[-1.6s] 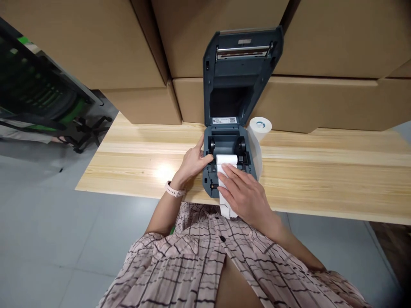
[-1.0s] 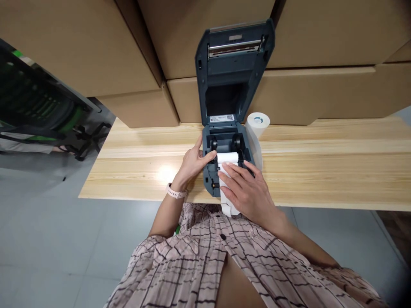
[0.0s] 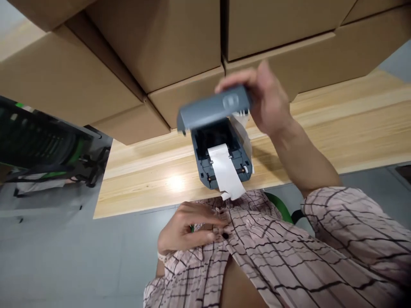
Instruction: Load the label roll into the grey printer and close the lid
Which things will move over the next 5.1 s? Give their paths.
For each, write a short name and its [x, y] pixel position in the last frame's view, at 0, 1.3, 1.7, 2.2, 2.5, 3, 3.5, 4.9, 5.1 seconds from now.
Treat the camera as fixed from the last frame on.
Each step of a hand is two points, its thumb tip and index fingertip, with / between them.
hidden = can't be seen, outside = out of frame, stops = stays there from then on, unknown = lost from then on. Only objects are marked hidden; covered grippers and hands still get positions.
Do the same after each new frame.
grey label printer with hinged lid: [217, 124] [218, 148] [218, 149] [218, 149] [218, 149] [219, 143] [213, 119] [207, 111] [207, 111]
small narrow white paper roll: [218, 151] [218, 151] [218, 151] [218, 151] [218, 151] [218, 151] [218, 151] [282, 121] [262, 130]
right hand: [253, 64]/[217, 89] [239, 144]/[222, 136] [246, 154]/[236, 139] [242, 156]/[224, 159] [230, 155]/[224, 167] [257, 162]/[251, 139] [218, 106]/[246, 37] [277, 125]/[271, 109] [263, 132]/[253, 114]

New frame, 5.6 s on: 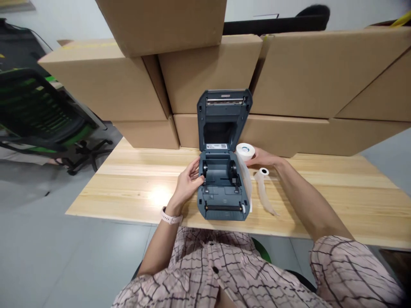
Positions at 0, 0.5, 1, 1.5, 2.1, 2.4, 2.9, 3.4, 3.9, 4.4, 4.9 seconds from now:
grey label printer with hinged lid: [220, 142] [220, 142] [220, 142] [220, 142] [220, 142] [220, 142] [220, 142] [220, 146] [220, 180] [221, 181] [224, 182]
large wide white label roll: [245, 154] [227, 164] [219, 174] stops
left hand: [206, 176]/[201, 157] [206, 177]/[201, 155] [204, 177]/[199, 154] [205, 177]/[201, 156] [215, 195]/[221, 181] [218, 208]/[223, 194] [221, 207]/[223, 194] [220, 228]/[231, 217] [199, 227]/[203, 217] [214, 197]/[201, 171] [204, 219]/[201, 218]
right hand: [243, 164]/[236, 151] [239, 180]/[229, 163] [217, 186]/[215, 172] [221, 222]/[212, 197] [215, 231]/[213, 207] [217, 224]/[215, 214] [255, 169]/[244, 156] [260, 86]/[226, 103] [238, 209]/[224, 195] [235, 198]/[243, 168] [236, 202]/[232, 180]

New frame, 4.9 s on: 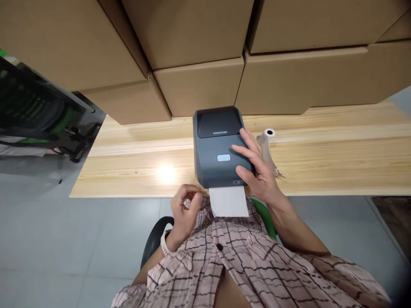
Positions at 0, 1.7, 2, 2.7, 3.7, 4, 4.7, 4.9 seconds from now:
grey label printer with hinged lid: [222, 148] [222, 145] [228, 124] [217, 104] stops
small narrow white paper roll: [268, 136] [268, 136] [268, 136] [268, 136] [268, 136] [268, 136] [262, 138] [219, 148]
large wide white label roll: [217, 141] [217, 141] [217, 141] [217, 141] [268, 108] [249, 119] [247, 114] [247, 114]
left hand: [203, 189]/[200, 188] [204, 190]/[191, 159] [187, 145]/[175, 114] [201, 149]/[194, 128] stops

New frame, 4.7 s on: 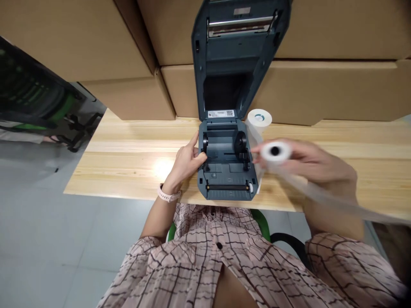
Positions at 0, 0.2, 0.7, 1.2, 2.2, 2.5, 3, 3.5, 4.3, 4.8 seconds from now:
grey label printer with hinged lid: [226, 108] [226, 108] [226, 108] [226, 108] [233, 122] [236, 128] [227, 156] [227, 157] [229, 157] [230, 132]
small narrow white paper roll: [275, 154] [225, 157] stops
left hand: [201, 156]/[202, 130] [202, 155]/[201, 130] [228, 199]/[233, 180] [216, 196]/[228, 181] [211, 193]/[229, 182] [223, 206]/[232, 205] [223, 210]/[222, 201] [225, 210]/[230, 189] [225, 210]/[228, 212] [202, 211]/[192, 169]
right hand: [269, 165]/[247, 156] [223, 164]/[216, 151] [219, 166]/[212, 157] [228, 147]/[213, 146] unknown

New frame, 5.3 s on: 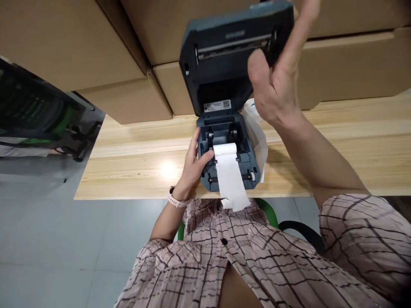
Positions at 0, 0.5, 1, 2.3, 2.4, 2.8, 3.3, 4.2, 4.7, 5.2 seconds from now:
small narrow white paper roll: [225, 150] [225, 150] [226, 151] [277, 134] stops
large wide white label roll: [252, 114] [252, 114] [252, 114] [256, 110] [275, 101] [225, 136] [221, 141] [222, 138] stops
left hand: [214, 148]/[201, 124] [212, 147]/[203, 127] [208, 147]/[200, 120] [204, 148]/[201, 121] [204, 148]/[201, 122] [205, 149]/[192, 118] [203, 149]/[195, 119] [205, 147]/[202, 126] [238, 193]/[249, 168] [236, 215]/[255, 204]
right hand: [254, 53]/outside [229, 121]/[222, 110] [224, 155]/[209, 146] [255, 118]/[251, 103] [272, 105]/[258, 93] [226, 149]/[213, 132] [214, 153]/[208, 139] [226, 188]/[217, 172] [253, 170]/[240, 168] outside/[241, 1]

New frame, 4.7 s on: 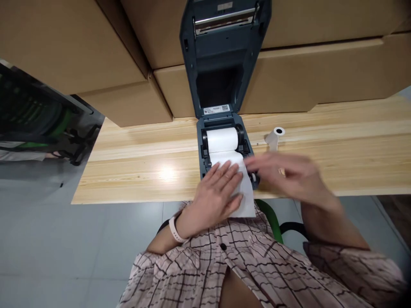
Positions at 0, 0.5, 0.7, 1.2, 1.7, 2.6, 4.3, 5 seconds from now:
grey label printer with hinged lid: [220, 105] [223, 101] [230, 137] [225, 150] [228, 149] [228, 149] [234, 109] [220, 97]
left hand: [240, 194]/[250, 169] [238, 217]/[258, 205] [233, 229]/[254, 220] [220, 166]/[199, 137] [207, 195]/[131, 152] [214, 199]/[216, 205] [199, 140]/[175, 104] [205, 150]/[199, 131]
right hand: [254, 171]/[242, 169] outside/[239, 9] [281, 105]/[235, 101] [248, 170]/[227, 155] [249, 175]/[237, 157] [251, 175]/[234, 163] [270, 117]/[287, 41] [223, 127]/[218, 109]

